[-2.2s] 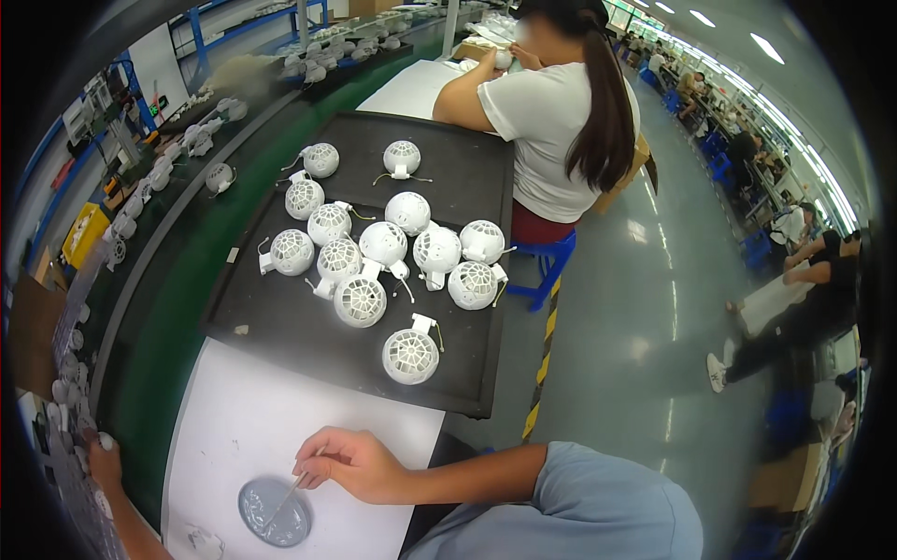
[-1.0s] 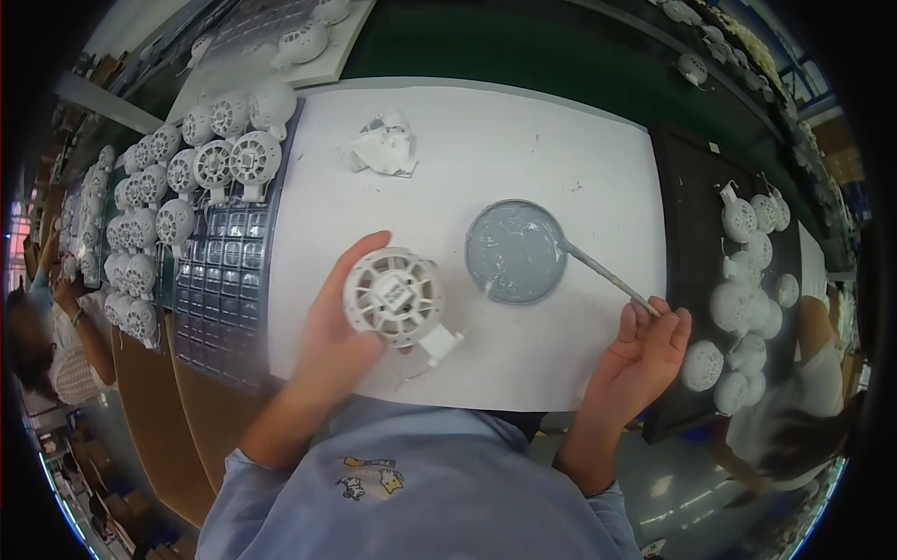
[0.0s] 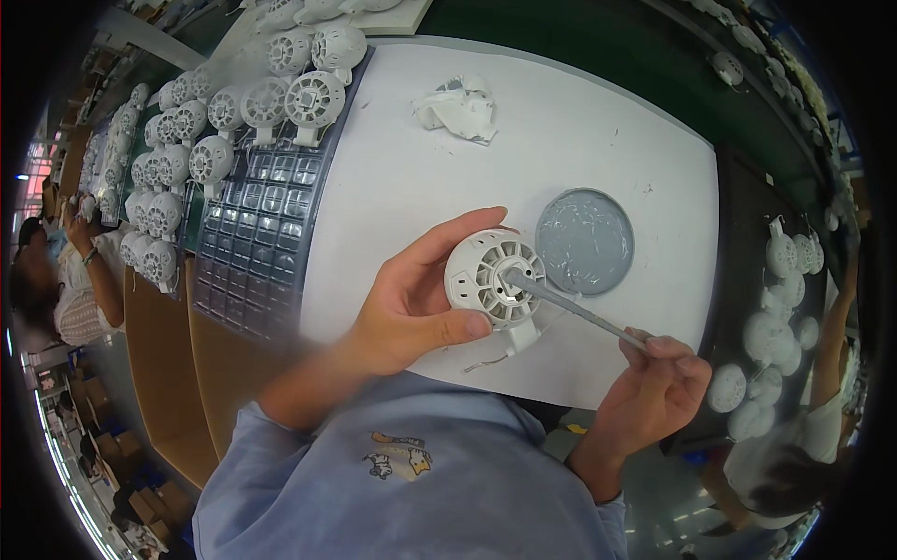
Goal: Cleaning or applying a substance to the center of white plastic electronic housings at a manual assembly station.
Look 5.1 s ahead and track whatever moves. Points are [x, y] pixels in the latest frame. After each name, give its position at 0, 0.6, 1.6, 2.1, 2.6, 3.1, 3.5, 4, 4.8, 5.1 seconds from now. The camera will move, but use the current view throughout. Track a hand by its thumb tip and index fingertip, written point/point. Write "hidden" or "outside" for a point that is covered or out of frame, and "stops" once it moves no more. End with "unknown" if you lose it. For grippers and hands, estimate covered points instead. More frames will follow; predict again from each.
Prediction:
thin applicator stick: [582, 312] [650, 297] [621, 293] [629, 307] [633, 297] [629, 258] [624, 306] [644, 280] [619, 299] [588, 299]
round white plastic housing: [493, 277] [345, 227] [244, 158] stops
round white plastic housing: hidden hidden hidden hidden outside [381, 291] [428, 289] [442, 268] [514, 264] [501, 263]
left hand: [493, 329]/[492, 212] [309, 261]/[352, 156] [292, 96]/[323, 19] outside outside [396, 358]/[358, 253] [435, 361]/[412, 244] [435, 327]/[424, 207] [507, 326]/[507, 210] [503, 324]/[500, 207]
right hand: [669, 360]/[679, 356] [706, 350]/[710, 332] [679, 332]/[684, 321] [672, 343]/[677, 338] [684, 337]/[691, 329] [682, 326]/[719, 317] [662, 368]/[719, 372] [699, 318]/[717, 304] [696, 339]/[728, 309] [676, 346]/[720, 326]

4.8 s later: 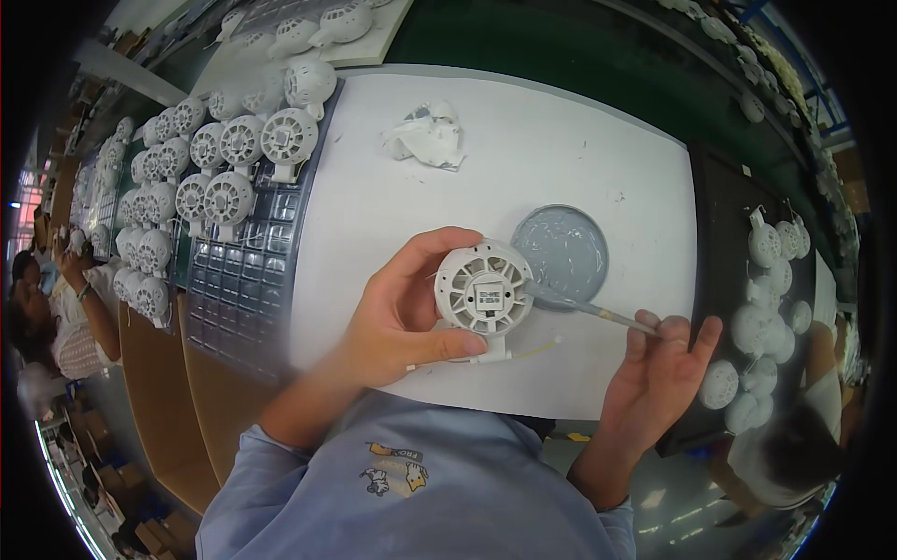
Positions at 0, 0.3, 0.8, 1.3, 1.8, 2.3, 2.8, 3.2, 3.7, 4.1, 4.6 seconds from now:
thin applicator stick: [596, 311] [563, 314] [555, 333] [613, 288] [601, 293] [602, 298] [609, 300] [629, 289] [606, 329] [648, 308] [639, 287]
round white plastic housing: [484, 288] [471, 288] [454, 288] [225, 255] [270, 203] stops
round white plastic housing: hidden hidden hidden hidden hidden outside outside [372, 266] [407, 281] [366, 259] [425, 263]
left hand: [480, 348]/[475, 236] [475, 347]/[467, 234] [466, 344]/[450, 237] [262, 303]/[225, 192] [267, 238]/[272, 169] outside outside [379, 324]/[360, 258] [419, 322]/[373, 245] [360, 260]/[326, 215] [445, 306]/[396, 206]
right hand: [675, 343]/[708, 310] [654, 352]/[699, 328] [657, 369]/[702, 348] [681, 337]/[701, 319] [664, 328]/[685, 313] [672, 331]/[686, 319] [670, 350]/[706, 343] [658, 347]/[671, 330] [627, 374]/[668, 358] [675, 325]/[676, 305] [694, 330]/[705, 309]

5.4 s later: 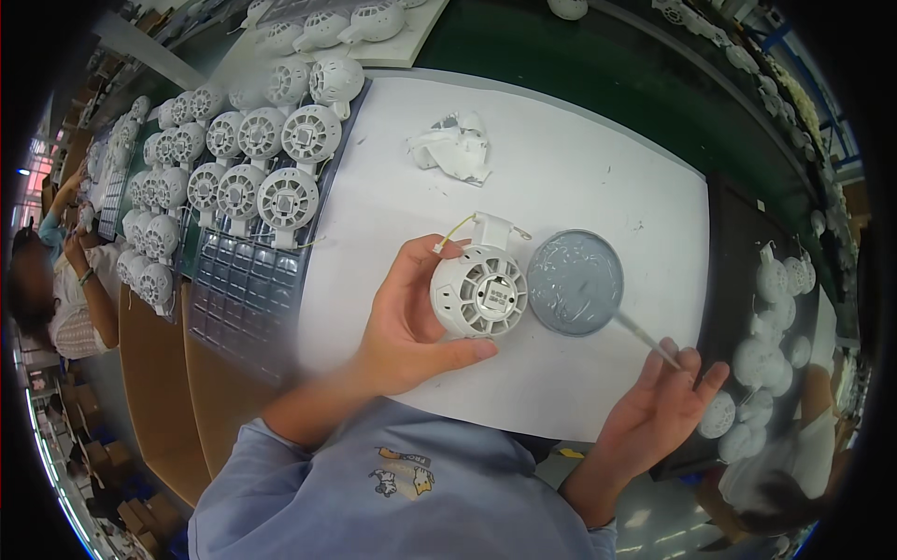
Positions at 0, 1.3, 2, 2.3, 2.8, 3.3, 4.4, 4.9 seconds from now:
thin applicator stick: [638, 333] [643, 313] [616, 304] [618, 305] [617, 305] [618, 307] [618, 325] [634, 310]
round white plastic housing: [479, 291] [249, 270] [181, 265] [198, 253] [201, 257] [210, 266] hidden [228, 254]
round white plastic housing: hidden hidden hidden hidden hidden hidden outside [527, 3]
left hand: [484, 354]/[462, 246] [265, 325]/[221, 226] [179, 290]/[196, 229] [182, 275]/[203, 225] [225, 293]/[191, 229] [234, 295]/[211, 238] outside outside
right hand: [685, 380]/[716, 354] [691, 363]/[714, 354] [675, 349]/[697, 330] [674, 349]/[695, 329] [674, 347]/[695, 328] [675, 349]/[694, 329] [657, 367]/[686, 358] [662, 367]/[692, 350]

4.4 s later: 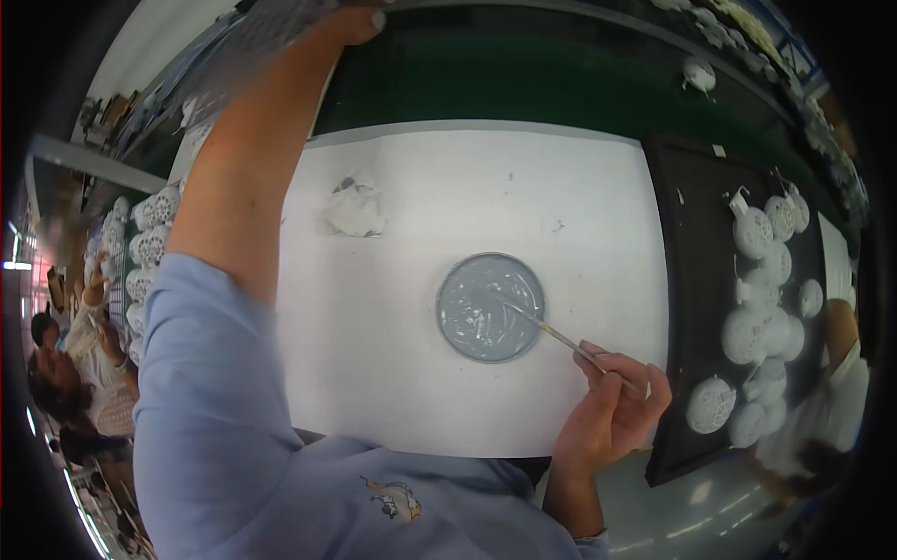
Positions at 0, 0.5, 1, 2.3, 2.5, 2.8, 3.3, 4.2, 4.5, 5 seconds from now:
thin applicator stick: [561, 337] [545, 326] [515, 390] [572, 305] [587, 312] [598, 312] [555, 370] [485, 377] [577, 353] [591, 298]
round white plastic housing: [376, 20] [396, 39] [285, 357] [319, 330] [325, 340] [348, 332] [370, 336] [365, 342] [361, 352] [140, 357]
left hand: [372, 19]/[372, 6] [398, 32]/outside [302, 375]/[260, 327] [330, 364]/[289, 290] [361, 376]/[306, 286] [375, 373]/[338, 284] [391, 381]/[363, 281] [388, 392]/[361, 286] [376, 393]/[356, 294] [162, 373]/[144, 322]
right hand: [615, 375]/[648, 360] [600, 380]/[612, 364] [572, 446]/[569, 450] [639, 351]/[647, 332] [649, 353]/[650, 334] [658, 353]/[654, 332] [628, 416]/[676, 399] [591, 418]/[629, 398] [645, 392]/[670, 362] [643, 334]/[661, 305]

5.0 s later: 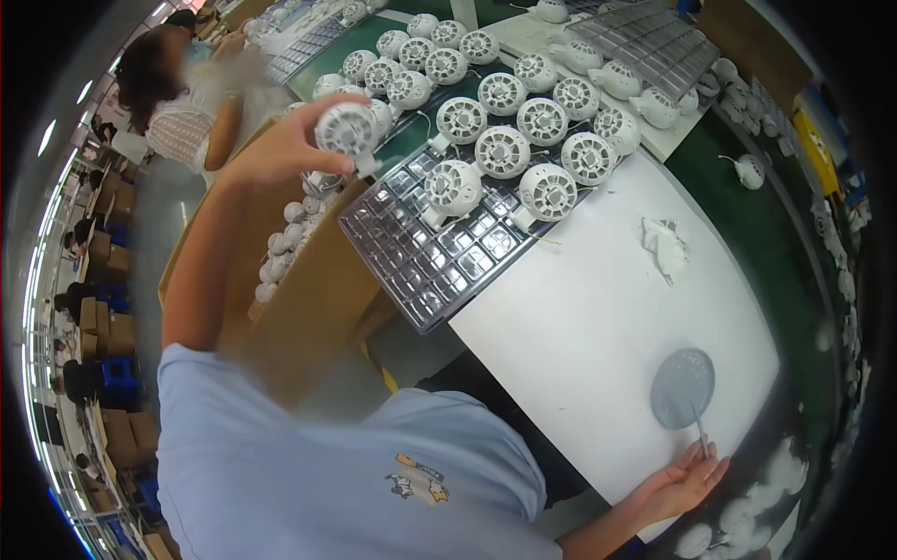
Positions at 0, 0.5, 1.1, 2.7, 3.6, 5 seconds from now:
thin applicator stick: [698, 420] [703, 427] [682, 415] [702, 431] [721, 454] [669, 402]
round white plastic housing: [346, 132] [403, 170] [418, 153] stops
round white plastic housing: hidden hidden hidden hidden [635, 326] [651, 349]
left hand: [350, 171]/[366, 106] [369, 180]/[425, 152] [350, 108]/[375, 86] [578, 304]/[601, 215] [630, 346]/[635, 265] [646, 393]/[670, 307]
right hand: [714, 463]/[723, 455] [716, 465]/[727, 457] [707, 454]/[719, 447] [706, 443]/[716, 432] [724, 497]/[731, 494] [702, 469]/[715, 468]

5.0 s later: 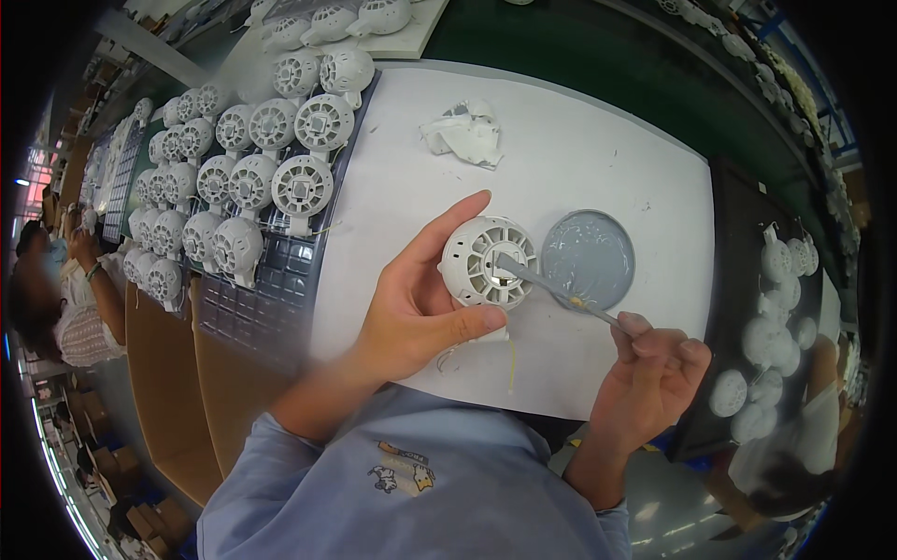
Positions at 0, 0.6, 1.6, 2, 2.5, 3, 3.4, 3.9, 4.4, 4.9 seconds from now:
thin applicator stick: [568, 297] [616, 325] [612, 305] [631, 306] [650, 301] [656, 305] [645, 301] [650, 306] [642, 305] [655, 308]
round white plastic housing: [488, 263] [476, 263] [287, 257] [305, 240] hidden hidden hidden hidden hidden hidden
round white plastic housing: hidden hidden outside outside outside outside hidden hidden hidden [443, 228]
left hand: [504, 322]/[483, 201] [491, 322]/[463, 201] [307, 298]/[279, 232] [425, 32]/outside outside outside [368, 259]/[366, 221] [321, 186]/[418, 171] [362, 214]/[451, 230] [384, 221]/[444, 215]
right hand: [662, 348]/[682, 336] [690, 361]/[703, 354] [680, 334]/[686, 324] [677, 342]/[686, 335] [659, 333]/[668, 317] [663, 328]/[669, 310] [659, 322]/[666, 305] [667, 315]/[669, 300] [660, 316]/[663, 301] [669, 319]/[673, 307]

